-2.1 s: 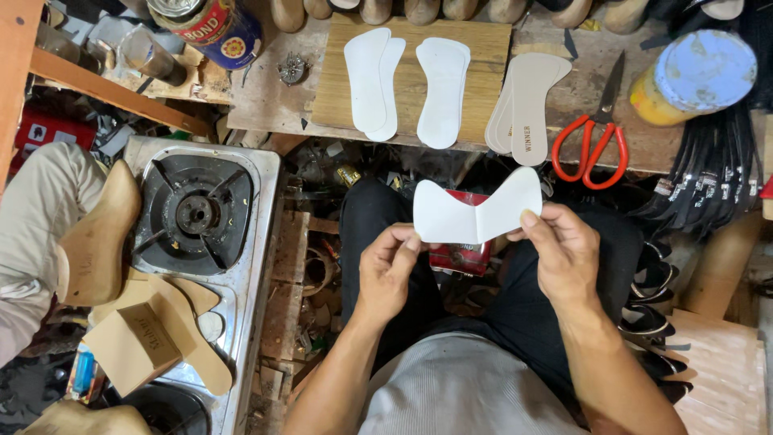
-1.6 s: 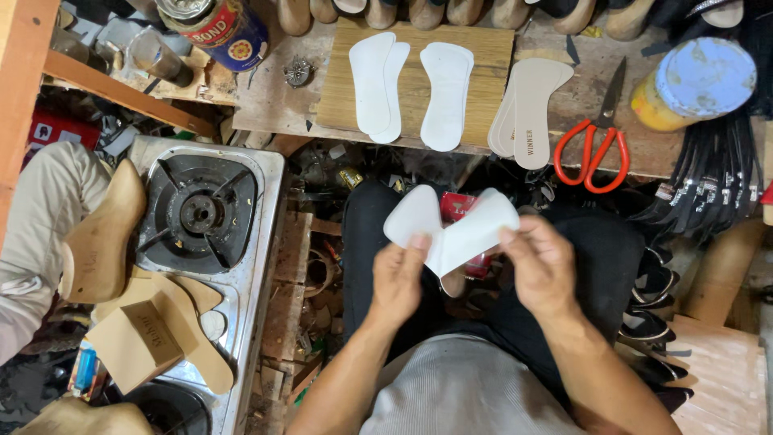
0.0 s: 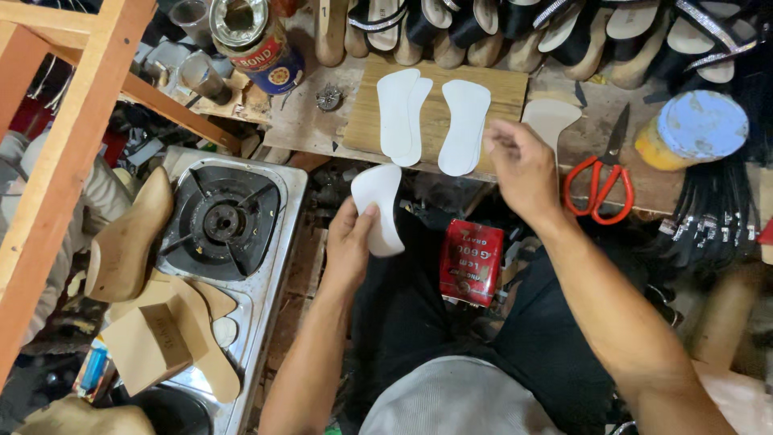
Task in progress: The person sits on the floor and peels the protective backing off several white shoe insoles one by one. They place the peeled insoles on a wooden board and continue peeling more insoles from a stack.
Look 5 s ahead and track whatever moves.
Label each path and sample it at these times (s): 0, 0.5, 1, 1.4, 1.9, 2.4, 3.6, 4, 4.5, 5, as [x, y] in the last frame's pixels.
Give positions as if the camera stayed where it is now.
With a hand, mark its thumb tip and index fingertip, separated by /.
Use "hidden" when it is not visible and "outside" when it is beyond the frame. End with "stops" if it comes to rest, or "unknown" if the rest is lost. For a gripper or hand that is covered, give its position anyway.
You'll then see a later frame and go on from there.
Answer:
white insole: [379, 208] [403, 114] stops
white insole with beige face: [546, 124] [546, 124] [546, 124] [470, 236] [481, 275] [475, 287] stops
white insole with beige face: hidden hidden hidden [446, 244] [453, 279] [451, 291] stops
left hand: [375, 202]/[380, 190] [407, 95]/[376, 57] [457, 250]/[460, 239] [432, 229]/[440, 213] [458, 260]/[449, 225] [465, 284]/[459, 234] [469, 296]/[463, 240] stops
right hand: [484, 136]/[489, 115] [521, 217]/[531, 197] [537, 203]/[543, 184] [497, 281]/[499, 278] [482, 304]/[479, 284] [490, 288]/[479, 289] [488, 299]/[480, 296] stops

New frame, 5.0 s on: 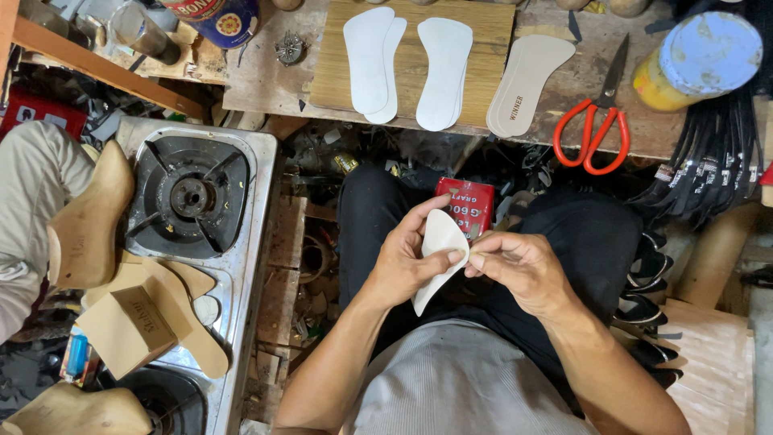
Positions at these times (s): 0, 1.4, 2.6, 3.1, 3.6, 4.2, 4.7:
white insole with beige face: [441, 257] [444, 257] [445, 256] [446, 256] [449, 253] [454, 257] [446, 274]
white insole with beige face: [440, 257] [443, 257] [444, 256] [445, 256] [448, 253] [452, 257] [445, 274]
left hand: [457, 258]/[449, 199] [461, 256]/[449, 198] [461, 258]/[448, 200] [463, 257]/[450, 198] [462, 256]/[449, 200] [450, 242]/[459, 235] [455, 253]/[464, 245]
right hand: [479, 259]/[471, 257] [483, 258]/[473, 258] [482, 259]/[474, 256] [484, 258]/[474, 257] [483, 258]/[478, 258] [461, 267]/[466, 259] [465, 266]/[456, 267]

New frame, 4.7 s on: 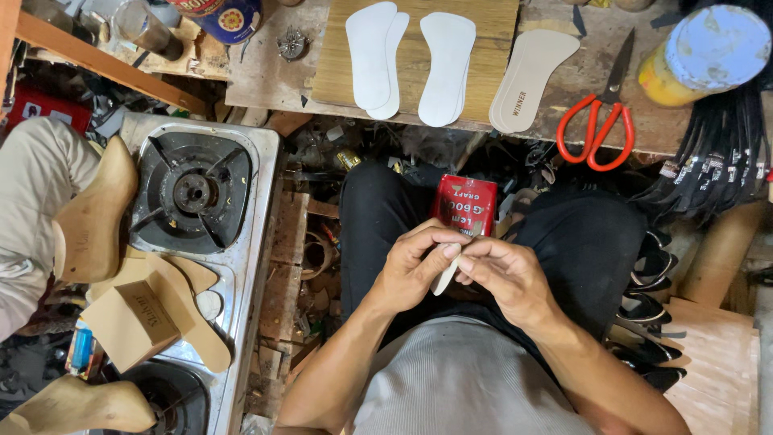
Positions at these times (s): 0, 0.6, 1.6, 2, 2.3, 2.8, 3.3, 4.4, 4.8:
white insole with beige face: [448, 271] [444, 274] [446, 275] [445, 276] [446, 276] [447, 274] [448, 273] [464, 247] [464, 250]
white insole with beige face: [447, 271] [443, 274] [445, 275] [444, 276] [444, 276] [446, 274] [446, 273] [463, 247] [463, 250]
left hand: [457, 249]/[467, 242] [452, 266]/[452, 256] [457, 264]/[456, 257] [455, 264]/[456, 258] [456, 263]/[457, 257] [456, 261]/[457, 257] [456, 261]/[457, 255] [457, 258]/[457, 249] [455, 265]/[456, 251]
right hand: [467, 262]/[459, 264] [474, 265]/[463, 272] [477, 267]/[468, 272] [477, 268]/[468, 272] [476, 269]/[469, 271] [477, 267]/[467, 268] [474, 267]/[468, 266] [472, 256]/[472, 251] [474, 259]/[472, 253]

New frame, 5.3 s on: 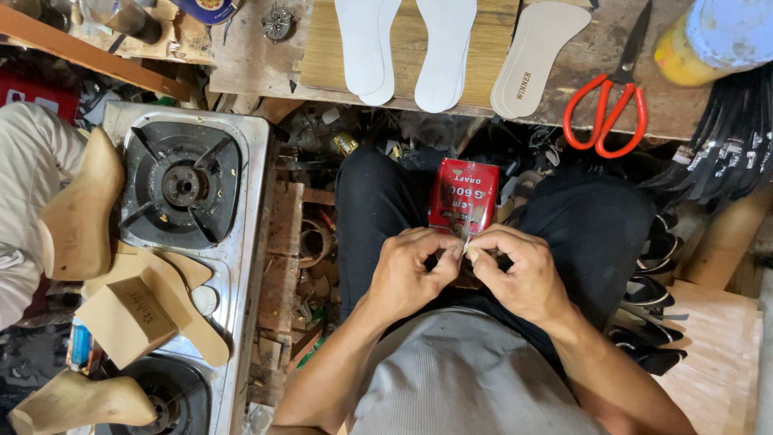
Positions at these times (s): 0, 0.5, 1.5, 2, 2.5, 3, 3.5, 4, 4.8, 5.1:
white insole with beige face: [465, 244] [465, 247] [508, 204] [451, 285] [457, 233] [508, 162] [435, 65] stops
white insole with beige face: [464, 244] [462, 247] [420, 210] [440, 288] [435, 246] [395, 217] [383, 229] [372, 73] [362, 39] [362, 39]
left hand: [457, 253]/[458, 246] [452, 251]/[452, 244] [367, 203]/[368, 210] [446, 248]/[448, 253] [433, 226]/[436, 225] [369, 201]/[381, 201] [359, 204]/[368, 205] [386, 184]/[391, 177] [410, 196]/[412, 191] [410, 199]/[410, 195]
right hand: [473, 251]/[474, 248] [477, 253]/[478, 249] [580, 209]/[578, 205] [472, 285]/[474, 275] [457, 254]/[464, 230] [520, 163]/[530, 141] [436, 103]/[439, 71] [383, 95]/[388, 83] [507, 117]/[515, 91] [544, 82]/[548, 75]

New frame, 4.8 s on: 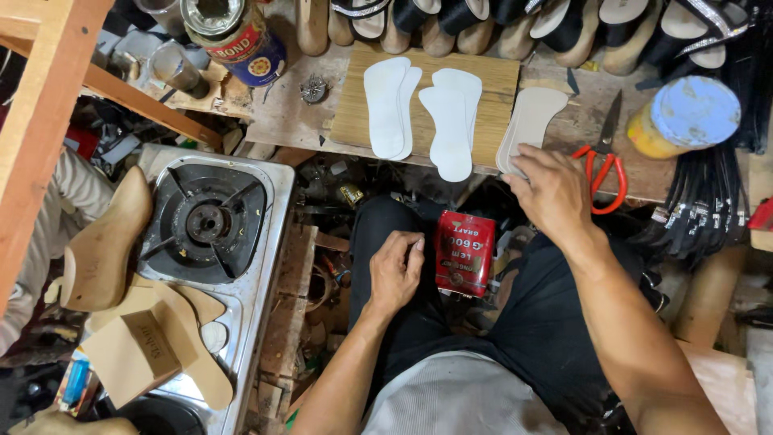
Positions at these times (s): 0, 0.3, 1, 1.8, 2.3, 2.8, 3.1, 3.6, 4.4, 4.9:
stuck-together white insole pair: hidden [535, 123] [552, 122] [456, 300] [452, 313] stops
left hand: [419, 243]/[420, 239] [418, 246]/[418, 242] [424, 249]/[422, 246] [468, 294]/[467, 281] [465, 306]/[463, 292] [466, 311]/[464, 293] [469, 314]/[466, 298] stops
right hand: [506, 178]/[512, 157] [538, 151]/[540, 145] [547, 134]/[548, 119] [480, 301]/[483, 292] [484, 309]/[472, 310] [486, 314]/[477, 313] [485, 319]/[478, 318] stops

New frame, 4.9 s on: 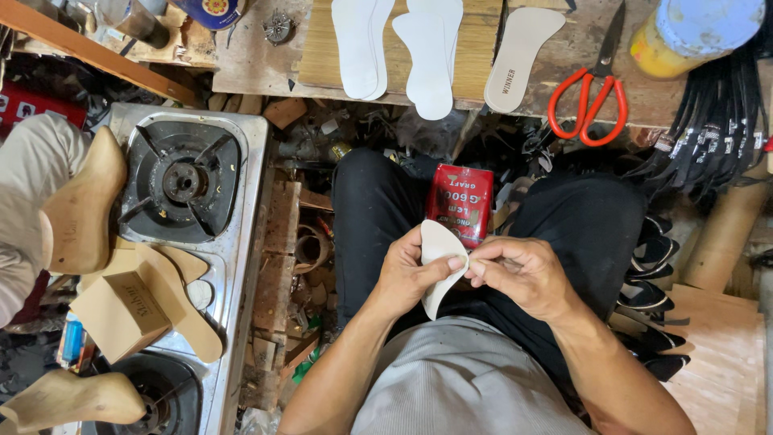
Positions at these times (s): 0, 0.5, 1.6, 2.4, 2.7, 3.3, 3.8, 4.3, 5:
stuck-together white insole pair: [443, 265] [444, 263] [463, 254] [465, 252] [465, 252] [470, 250] [471, 241] [468, 244] [469, 247]
left hand: [459, 261]/[456, 246] [459, 259]/[457, 244] [456, 255]/[460, 254] [459, 256]/[463, 255] stops
right hand: [478, 267]/[471, 265] [475, 268]/[471, 263] [478, 260]/[469, 257] [480, 261]/[469, 259] [479, 261]/[470, 258] [474, 263]/[469, 263] [474, 260]/[471, 252] [474, 256]/[472, 247] [474, 259]/[470, 254]

